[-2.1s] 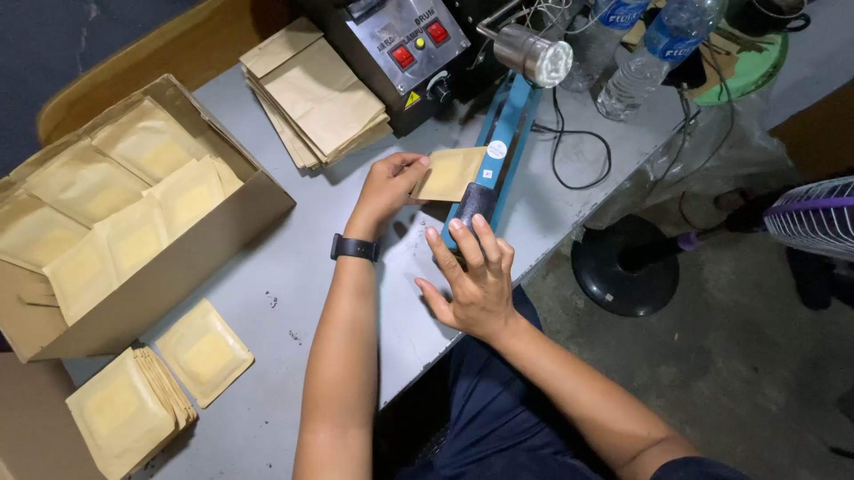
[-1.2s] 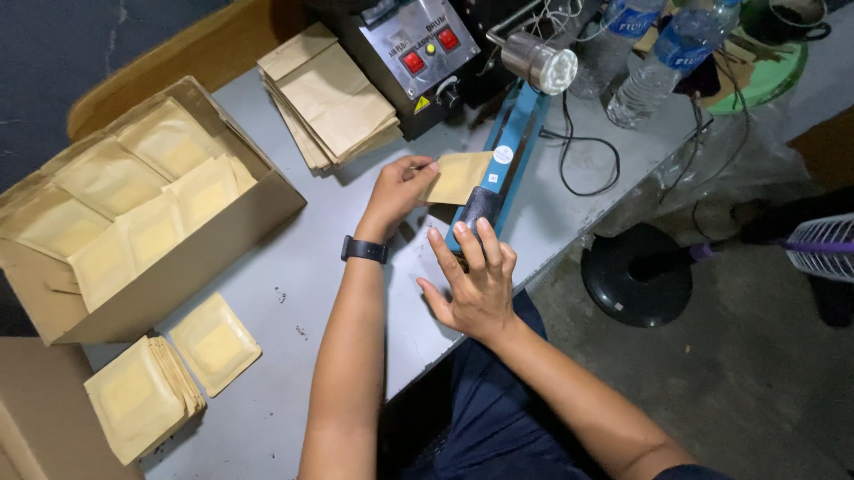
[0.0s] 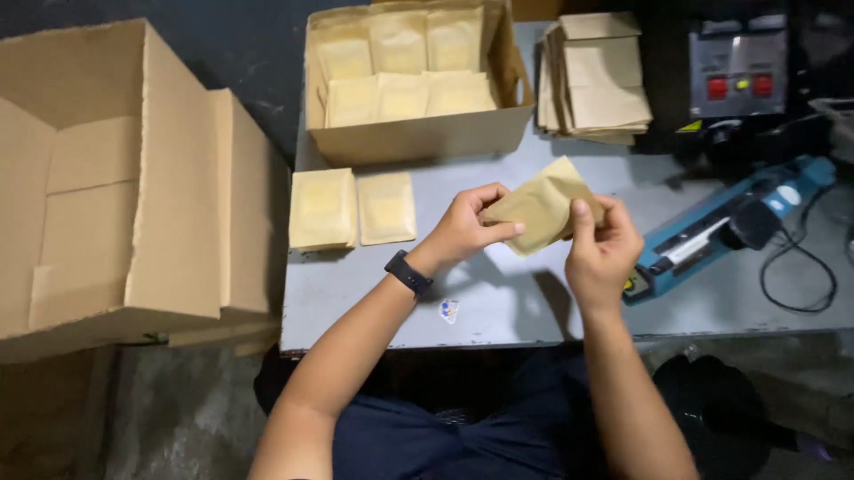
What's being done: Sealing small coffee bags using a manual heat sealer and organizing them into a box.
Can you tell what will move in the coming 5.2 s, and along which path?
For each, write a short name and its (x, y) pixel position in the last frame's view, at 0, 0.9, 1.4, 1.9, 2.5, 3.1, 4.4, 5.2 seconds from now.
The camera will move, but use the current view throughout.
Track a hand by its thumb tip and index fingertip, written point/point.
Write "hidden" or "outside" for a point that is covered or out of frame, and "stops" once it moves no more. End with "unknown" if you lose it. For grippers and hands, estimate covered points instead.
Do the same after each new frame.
small kraft coffee bag: (542, 207) (456, 213) (464, 208) (464, 209) (468, 205) (469, 194) (487, 170) (494, 178)
left hand: (523, 227)/(519, 210) (457, 174)/(456, 180) (461, 170)/(459, 179) (471, 173)/(464, 178) (470, 171)/(462, 187) (453, 163)/(450, 192) (483, 177)/(476, 196) (483, 181)/(476, 212)
right hand: (583, 201)/(579, 199) (479, 170)/(476, 190) (479, 169)/(476, 188) (482, 166)/(479, 190) (493, 162)/(490, 192) (495, 156)/(489, 183) (483, 153)/(483, 164) (511, 145)/(502, 160)

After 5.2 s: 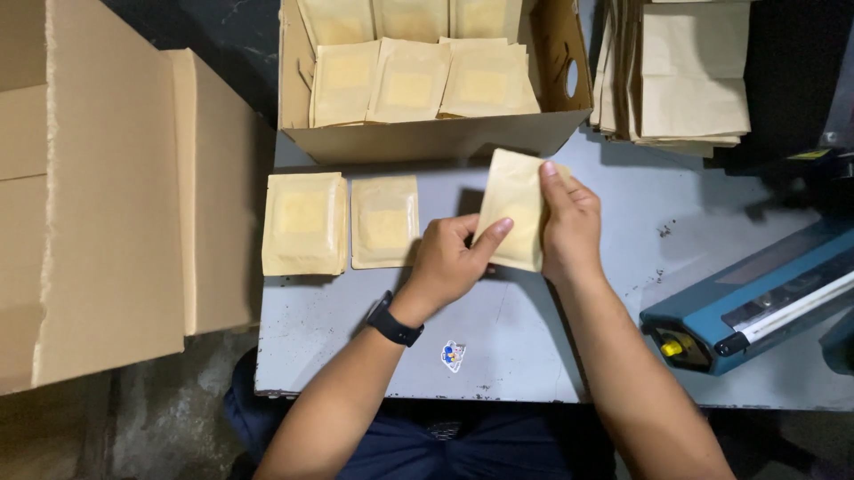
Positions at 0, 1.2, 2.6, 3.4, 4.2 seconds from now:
small kraft coffee bag: (519, 211) (450, 223) (358, 237) (365, 231) (367, 234)
left hand: (505, 220)/(492, 255) (199, 205)/(253, 222) (233, 189)/(276, 211) (248, 186)/(290, 208) (359, 189)/(379, 218)
right hand: (546, 164)/(532, 181) (478, 203)/(488, 174) (364, 304)/(349, 219) (369, 281)/(363, 202) (603, 147)/(602, 124)

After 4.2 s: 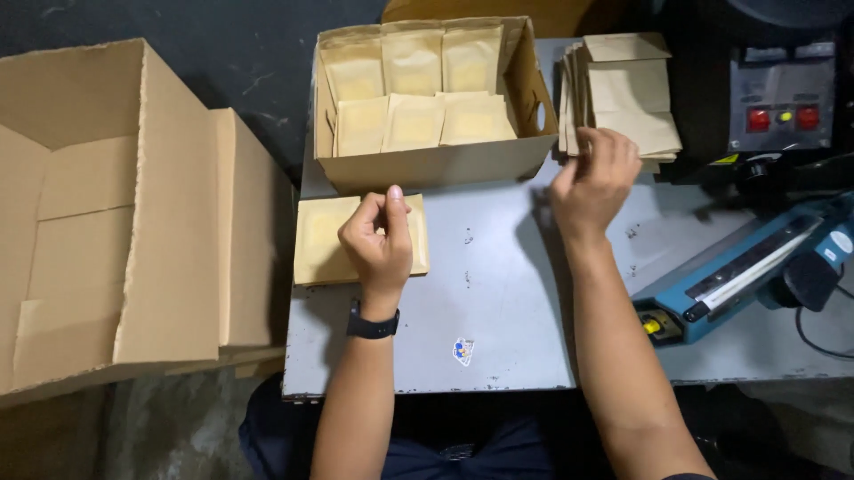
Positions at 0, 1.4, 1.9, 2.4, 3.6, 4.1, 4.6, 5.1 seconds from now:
small kraft coffee bag: (475, 120) (475, 120) (475, 120) (475, 120) (496, 113) (508, 73) (488, 197) (476, 208)
right hand: (575, 157)/(571, 138) (550, 148)/(567, 126) (552, 150)/(562, 134) (556, 152)/(567, 133) (551, 153)/(568, 131) (561, 151)/(569, 136) (514, 163)/(512, 168) (487, 181)/(492, 195)

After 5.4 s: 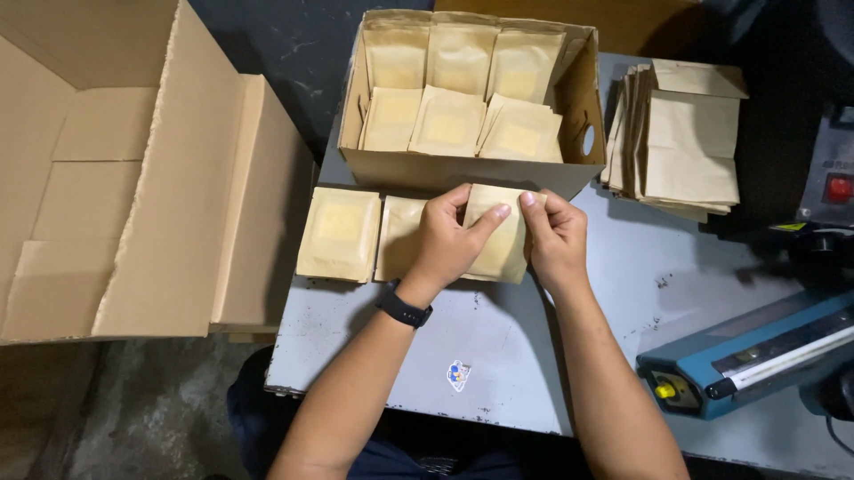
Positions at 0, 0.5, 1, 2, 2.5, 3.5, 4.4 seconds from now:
small kraft coffee bag: (500, 233) (498, 235) (498, 234) (520, 206) (529, 216) (542, 213) (729, 300)
left hand: (511, 201)/(499, 211) (489, 197)/(489, 216) (476, 188)/(478, 222) (496, 212)/(487, 178) (504, 219)/(496, 177) (493, 212)/(483, 172) (692, 277)/(706, 258)
right hand: (527, 196)/(523, 226) (533, 193)/(525, 226) (529, 194)/(526, 229) (582, 179)/(572, 186) (568, 192)/(567, 197) (592, 189)/(584, 202) (820, 434)/outside

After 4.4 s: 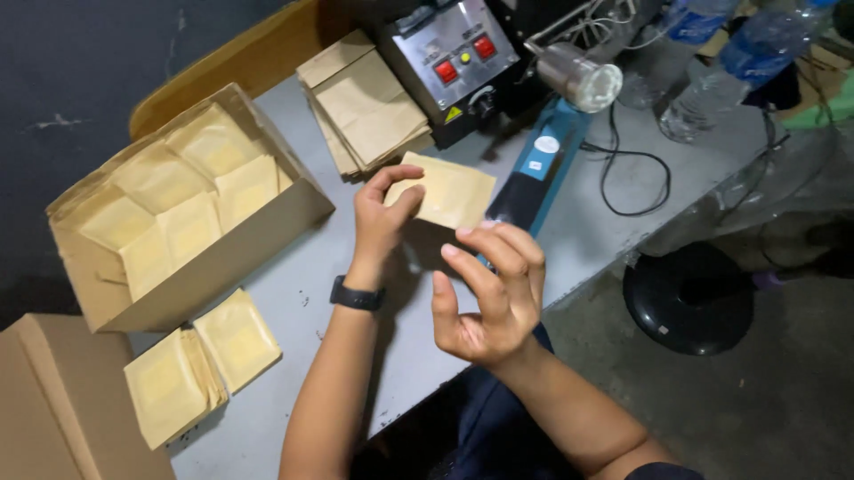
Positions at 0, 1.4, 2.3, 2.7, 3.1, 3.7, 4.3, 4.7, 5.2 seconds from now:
small kraft coffee bag: (443, 191) (482, 177) (482, 178) stops
left hand: (419, 193)/(417, 173) (473, 178)/(461, 158) (473, 180)/(461, 160) (473, 182)/(461, 162) (468, 184)/(459, 166) stops
right hand: (432, 270)/(440, 247) (457, 270)/(490, 234) (463, 272)/(482, 240) stops

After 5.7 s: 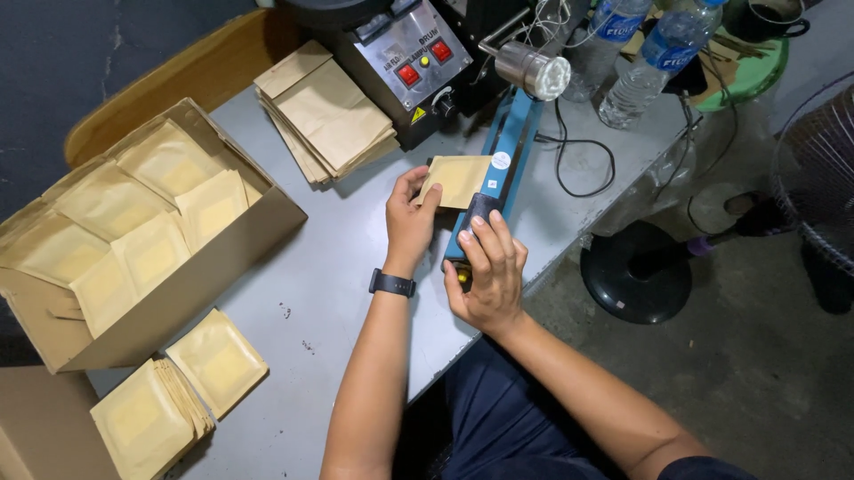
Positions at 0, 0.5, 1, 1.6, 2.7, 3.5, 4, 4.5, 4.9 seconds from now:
blue heat sealer with press lever: (495, 179) (495, 179) (495, 179) (496, 179) (495, 180) (501, 171) (502, 166) stops
left hand: (436, 186)/(424, 170) (435, 186)/(424, 170) (437, 187)/(425, 170) (437, 186)/(426, 170) (438, 187)/(426, 169) (428, 196)/(426, 185) (450, 198)/(435, 164) (448, 198)/(422, 160) (446, 197)/(415, 152)
right hand: (446, 261)/(459, 234) (446, 262)/(459, 234) (445, 262)/(458, 235) (448, 262)/(460, 234) (445, 265)/(461, 233) (440, 249)/(466, 208) stops

